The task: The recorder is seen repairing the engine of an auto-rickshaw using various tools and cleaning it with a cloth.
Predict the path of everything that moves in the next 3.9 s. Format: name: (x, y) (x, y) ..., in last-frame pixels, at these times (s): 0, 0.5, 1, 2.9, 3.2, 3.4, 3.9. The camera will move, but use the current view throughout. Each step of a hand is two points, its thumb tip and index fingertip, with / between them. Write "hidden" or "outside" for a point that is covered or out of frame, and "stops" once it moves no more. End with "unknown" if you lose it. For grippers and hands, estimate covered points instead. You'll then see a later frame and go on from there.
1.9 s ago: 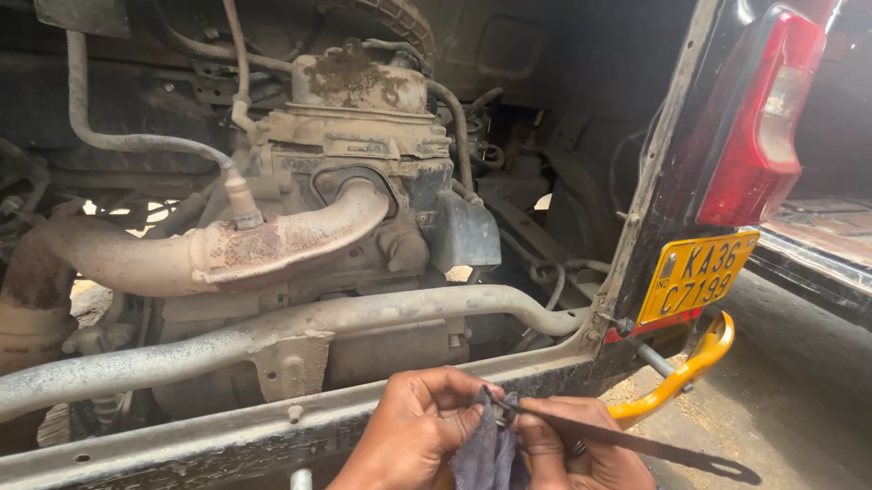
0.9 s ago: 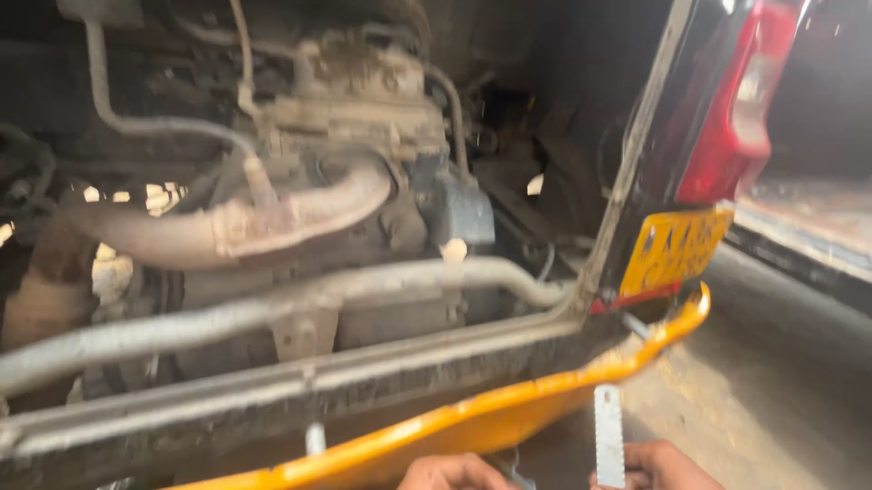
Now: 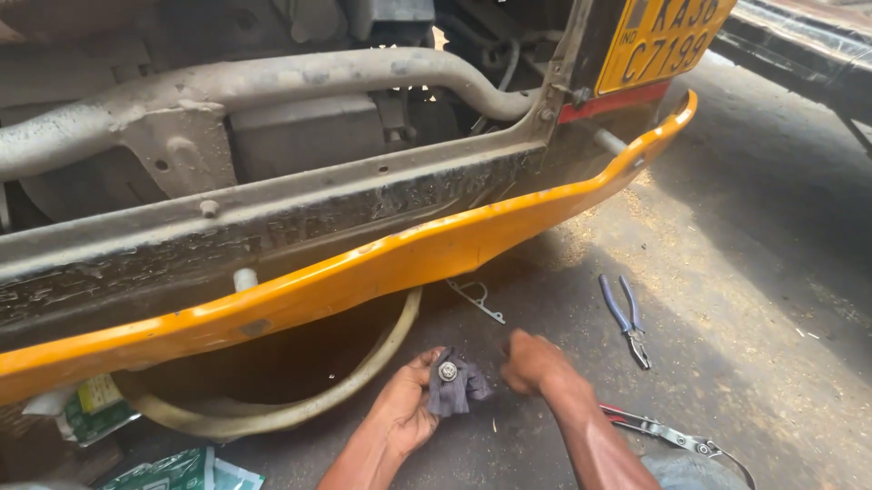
flat metal hacksaw blade: (488, 347) (506, 404) stops
dark purple-grey cloth: (456, 387) (450, 373) (462, 398) (423, 399) (419, 401) (419, 406) (405, 410)
small metal bolt: (447, 370) (442, 368) hidden hidden hidden (415, 387) (495, 356)
left hand: (442, 369)/(443, 347) (425, 366)/(426, 355) (436, 351)/(441, 365) (404, 360)/(403, 372) (393, 365)/(391, 379) (395, 370)/(400, 375) (381, 355)/(392, 364)
right hand: (495, 369)/(504, 350) (471, 375)/(464, 355) (458, 358)/(453, 356) (428, 379)/(424, 380) (430, 380)/(428, 376) (434, 395)/(433, 358) (484, 365)/(489, 351)

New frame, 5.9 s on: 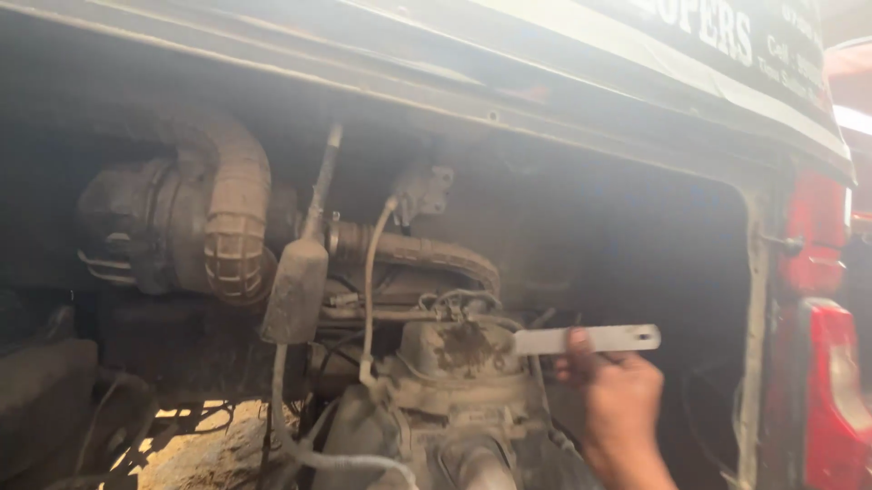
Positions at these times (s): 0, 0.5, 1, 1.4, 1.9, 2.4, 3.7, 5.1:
flat metal hacksaw blade: (586, 339) (535, 294) (594, 301) (607, 301) (572, 309) (613, 297) (587, 273) (553, 251)
dark purple-grey cloth: hidden hidden hidden hidden (283, 314) (300, 317) (291, 350) (296, 344)
right hand: (565, 333)/(558, 341) (557, 305)/(545, 298) (560, 312)/(556, 327) (560, 309)/(555, 323) (569, 328)/(556, 331) (569, 316)/(558, 333) (553, 278)/(557, 298) (540, 272)/(541, 284)

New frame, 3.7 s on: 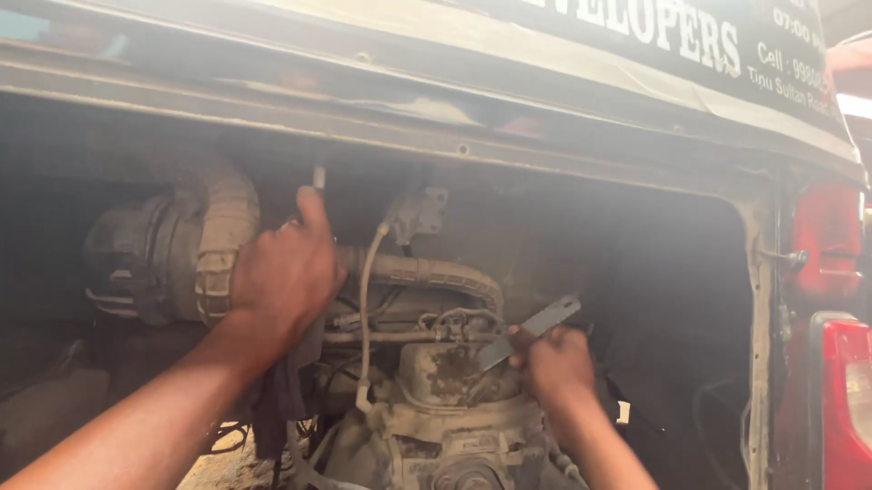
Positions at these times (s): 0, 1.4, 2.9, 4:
flat metal hacksaw blade: (529, 332) (514, 307) (454, 294) (458, 315)
dark purple-grey cloth: (277, 402) (281, 395) (291, 386) (297, 384)
left hand: (326, 250)/(304, 208) (331, 253)/(306, 212) (330, 243)/(311, 196) (338, 236)/(317, 205)
right hand: (520, 325)/(525, 343) (512, 317)/(516, 327) (444, 312)/(471, 332) (453, 326)/(468, 335)

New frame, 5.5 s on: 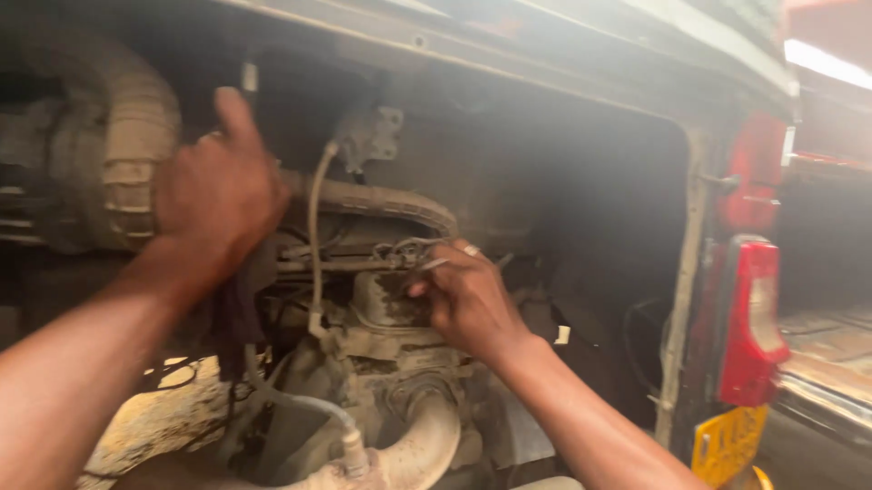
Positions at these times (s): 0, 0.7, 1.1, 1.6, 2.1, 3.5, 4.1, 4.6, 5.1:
flat metal hacksaw blade: (429, 268) (396, 277) (421, 297) (435, 284) (483, 295) (484, 253) (454, 246) (449, 234) (454, 226)
dark purple-grey cloth: (234, 320) (234, 327) (234, 327) (224, 337) (221, 338) (231, 333) (245, 328) (252, 319) (256, 297)
left hand: (263, 163)/(223, 106) (257, 165)/(217, 104) (269, 172)/(229, 108) (270, 173)/(232, 126) (256, 168)/(227, 124) (270, 174)/(229, 118) (272, 162)/(237, 112) (277, 172)/(227, 109) (253, 186)/(244, 165)
right hand: (436, 286)/(422, 292) (422, 287)/(397, 296) (441, 302)/(409, 298) (438, 300)/(408, 295) (447, 309)/(451, 316) (471, 271)/(481, 273) (466, 261)/(473, 256) (462, 259)/(454, 249) (449, 259)/(445, 262)

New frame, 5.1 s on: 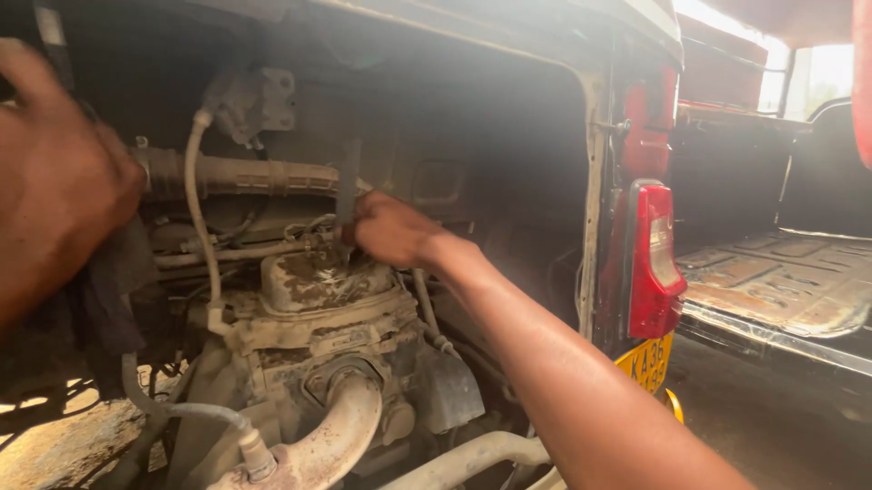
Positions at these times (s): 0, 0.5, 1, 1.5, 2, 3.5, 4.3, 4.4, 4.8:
flat metal hacksaw blade: (347, 197) (328, 201) (319, 176) (277, 191) (270, 206) (275, 206) (339, 206) (331, 224) (387, 239)
dark purple-grey cloth: (106, 299) (64, 329) (68, 324) (69, 329) (32, 352) (4, 360) (4, 353) (8, 359) (17, 359)
left hand: (80, 162)/(62, 136) (68, 125)/outside (65, 117)/outside (68, 128)/outside (32, 123)/outside (33, 132)/outside (35, 136)/outside (33, 130)/outside (34, 131)/outside
right hand: (343, 233)/(344, 239) (334, 238)/(336, 235) (284, 214)/(300, 211) (267, 227)/(278, 224) (265, 229)/(286, 212) (288, 231)/(284, 241) (311, 231)/(333, 254) (304, 242)/(325, 265) (342, 260)/(364, 274)

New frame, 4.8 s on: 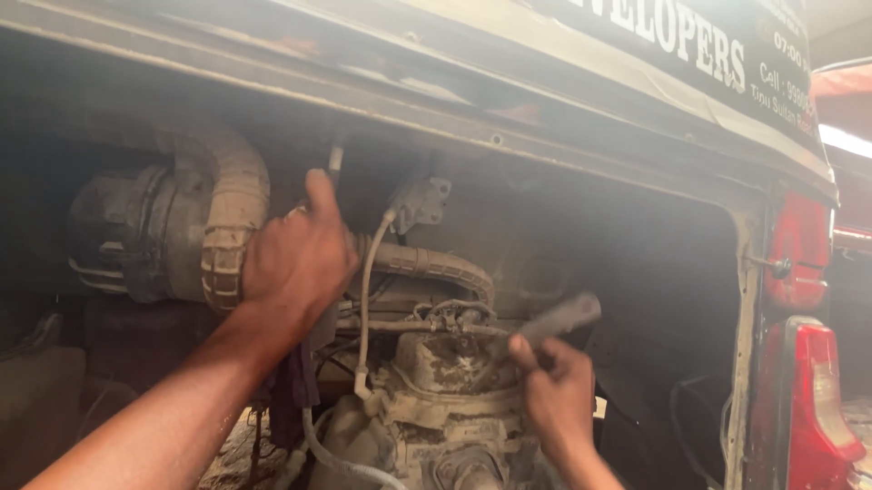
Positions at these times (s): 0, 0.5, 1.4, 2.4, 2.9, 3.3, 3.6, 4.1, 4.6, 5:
flat metal hacksaw blade: (542, 328) (563, 372) (559, 360) (517, 347) (500, 334) (487, 344) (508, 335) (489, 343) (467, 320) (466, 324)
right hand: (505, 342)/(514, 355) (519, 372)/(522, 386) (520, 366)/(519, 386) (486, 374)/(504, 391) (471, 363)/(490, 367) (478, 366)/(485, 353) (480, 364)/(496, 364) (481, 369)/(480, 369) (446, 364)/(450, 369) (448, 352)/(470, 361)

